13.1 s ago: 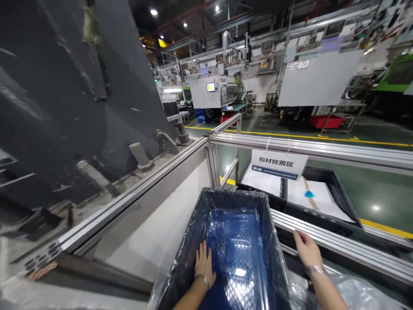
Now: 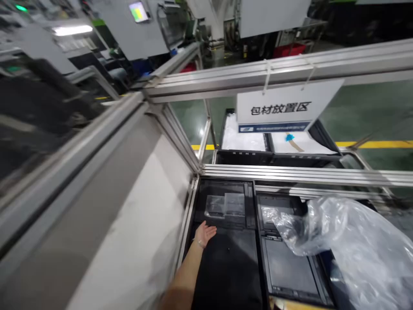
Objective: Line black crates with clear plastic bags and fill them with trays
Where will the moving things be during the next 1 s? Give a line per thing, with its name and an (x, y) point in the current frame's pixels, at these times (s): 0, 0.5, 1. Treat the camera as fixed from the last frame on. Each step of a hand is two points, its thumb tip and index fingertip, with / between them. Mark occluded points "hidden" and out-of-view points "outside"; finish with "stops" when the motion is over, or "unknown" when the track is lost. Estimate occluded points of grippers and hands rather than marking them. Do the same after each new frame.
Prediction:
shallow black plastic tray: (226, 247) (224, 245) (253, 255)
left hand: (207, 219)/(211, 224) (206, 185)/(204, 181) (212, 235)/(211, 239)

